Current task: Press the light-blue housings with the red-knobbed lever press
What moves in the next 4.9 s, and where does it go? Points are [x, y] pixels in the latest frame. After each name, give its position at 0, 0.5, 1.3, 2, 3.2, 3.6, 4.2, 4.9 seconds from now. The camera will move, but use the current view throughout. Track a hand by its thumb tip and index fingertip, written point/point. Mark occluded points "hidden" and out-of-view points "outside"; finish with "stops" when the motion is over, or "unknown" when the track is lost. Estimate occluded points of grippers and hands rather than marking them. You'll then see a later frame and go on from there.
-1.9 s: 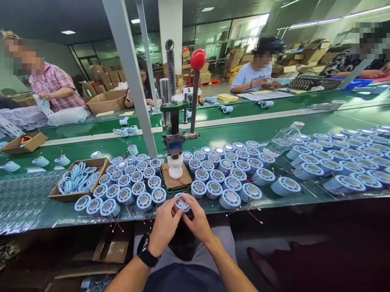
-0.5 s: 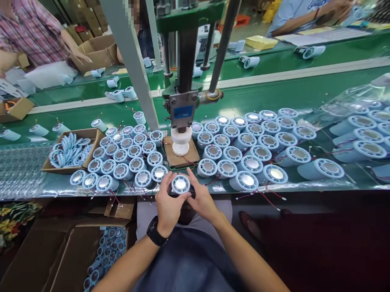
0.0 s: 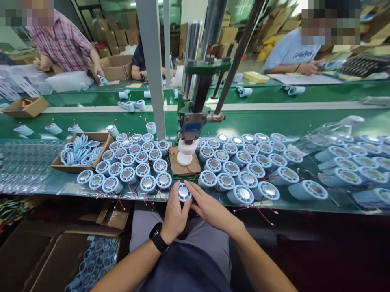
red-knobbed press lever: [236, 57] [234, 50] [242, 52] [242, 51] hidden [242, 43] stops
light-blue housing: [184, 192] [171, 157] [183, 153] [184, 155] [143, 171] stops
light-blue housing: hidden hidden hidden hidden hidden hidden [319, 191] [163, 180]
light-blue slotted ring: hidden hidden hidden hidden hidden hidden [188, 194] [175, 218]
left hand: [187, 198]/[180, 182] [180, 165]/[172, 151] [191, 160]/[187, 146] [192, 157]/[184, 138] [88, 134]/[88, 139] [86, 139]/[84, 143] [183, 201]/[194, 197] [176, 227]/[178, 213]
right hand: [193, 201]/[183, 179] outside outside outside unknown

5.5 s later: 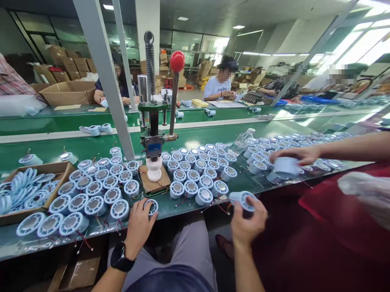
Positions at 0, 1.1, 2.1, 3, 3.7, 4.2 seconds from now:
red-knobbed press lever: [175, 91] [175, 91] [175, 91] [175, 91] [176, 93] [179, 173]
light-blue housing: hidden hidden [157, 211] [158, 207] [156, 172] [158, 175]
left hand: [155, 209]/[154, 202] [157, 216]/[152, 202] [155, 213]/[154, 194] [160, 212]/[156, 196] [161, 173]/[158, 162] [159, 178]/[156, 159]

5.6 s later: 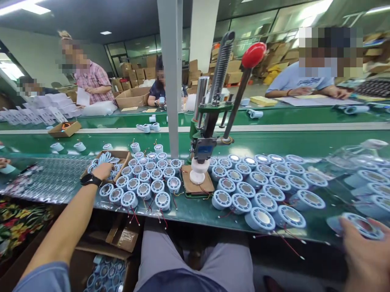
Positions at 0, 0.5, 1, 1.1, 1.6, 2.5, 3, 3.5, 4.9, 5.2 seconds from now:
light-blue housing: hidden hidden hidden [248, 150] [211, 214] [206, 209] [200, 211] [195, 209] [187, 172] [198, 173]
light-blue slotted ring: hidden [159, 183] [192, 213] [192, 213] [191, 207] [189, 212] [200, 209] [195, 207] [188, 170] hidden
left hand: [118, 165]/[115, 166] [155, 181]/[158, 179] [190, 213]/[192, 201] [193, 220]/[194, 203] [190, 218]/[197, 206] [192, 217]/[194, 210] [196, 217]/[204, 194] [192, 215]/[197, 189] [195, 177]/[190, 165] [205, 176]/[204, 164]

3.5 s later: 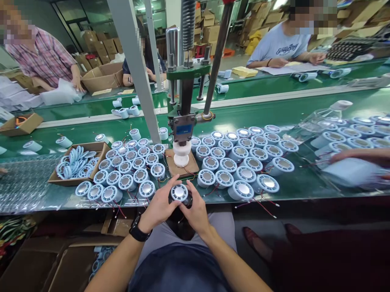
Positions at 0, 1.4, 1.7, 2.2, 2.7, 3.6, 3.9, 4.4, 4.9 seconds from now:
red-knobbed press lever: [219, 53] [213, 57] [214, 52] [218, 160] [215, 48] stops
light-blue housing: [179, 193] [168, 157] [180, 157] [181, 158] [178, 159] [154, 193] [155, 189] [154, 193] [143, 184]
light-blue housing: hidden hidden hidden hidden hidden hidden [303, 181] [159, 174] [156, 172]
light-blue slotted ring: [179, 191] [168, 156] hidden hidden hidden hidden hidden hidden hidden
left hand: [176, 200]/[179, 174] [176, 161]/[171, 149] [187, 158]/[185, 146] [185, 164]/[181, 144] [168, 184]/[161, 163] [158, 196]/[156, 180] [158, 192]/[154, 175] [146, 202]/[146, 178] [137, 197]/[140, 182]
right hand: [181, 199]/[185, 182] outside outside [231, 199]/[223, 201] [195, 117]/[215, 81] unknown

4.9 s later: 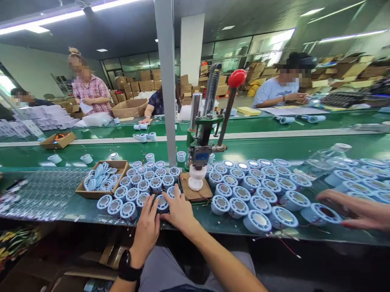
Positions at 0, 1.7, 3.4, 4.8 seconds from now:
light-blue housing: [320, 215] [341, 216] [202, 223] [201, 220]
left hand: [154, 215]/[159, 200] [165, 212]/[167, 209] [121, 170]/[117, 168] [189, 226]/[189, 203]
right hand: [163, 216]/[162, 192] [335, 216]/[341, 194] [208, 226]/[193, 210] [201, 227]/[202, 208]

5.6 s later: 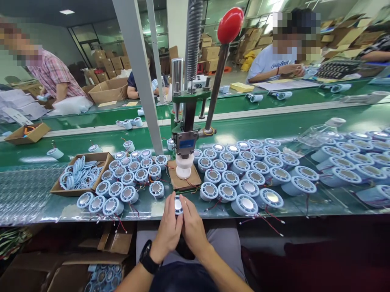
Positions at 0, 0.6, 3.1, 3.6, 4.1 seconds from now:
red-knobbed press lever: [220, 67] [213, 82] [217, 73] stops
light-blue housing: [178, 205] [173, 167] [156, 188] stops
light-blue housing: hidden hidden [301, 205] [251, 161] [214, 129]
light-blue slotted ring: [178, 204] [173, 166] [156, 186] stops
light-blue slotted ring: hidden hidden hidden [175, 213] [171, 204]
left hand: [178, 213]/[175, 192] [179, 175]/[177, 160] [95, 158]/[96, 163] [167, 215]/[175, 217] [169, 212]/[170, 201]
right hand: [183, 214]/[178, 196] outside [292, 202]/[310, 196] [211, 134]/[210, 129] [214, 131]/[215, 124]

